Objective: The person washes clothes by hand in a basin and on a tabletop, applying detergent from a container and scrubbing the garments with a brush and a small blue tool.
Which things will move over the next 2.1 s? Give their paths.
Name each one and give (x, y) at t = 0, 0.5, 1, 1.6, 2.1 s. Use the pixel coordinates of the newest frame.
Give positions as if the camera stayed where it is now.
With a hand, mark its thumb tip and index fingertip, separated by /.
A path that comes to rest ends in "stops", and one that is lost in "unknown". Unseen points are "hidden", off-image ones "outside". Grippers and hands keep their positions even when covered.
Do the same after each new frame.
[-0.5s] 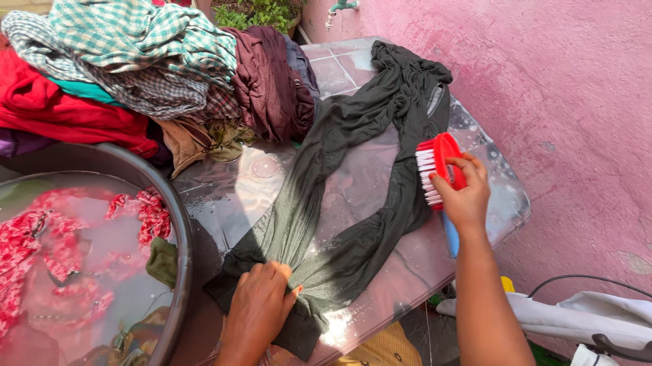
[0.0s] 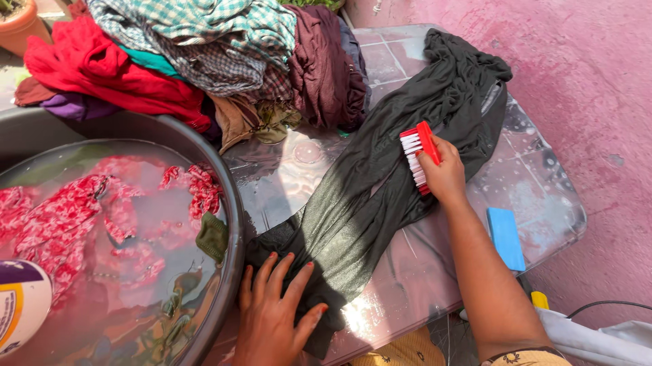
red scrub brush with white bristles: (420, 157) (409, 162) (458, 127) (492, 133) (501, 145)
dark green trousers: (372, 188) (379, 179) (383, 169) (396, 168) (413, 187)
left hand: (321, 309)/(306, 265) (353, 288)/(312, 226) (321, 270)/(297, 228) (346, 253)/(312, 240) (458, 215)/(429, 170)
right hand: (422, 154)/(432, 135) (417, 154)/(413, 138) (447, 134)/(457, 117) (499, 130)/(496, 124) (526, 139)/(510, 135)

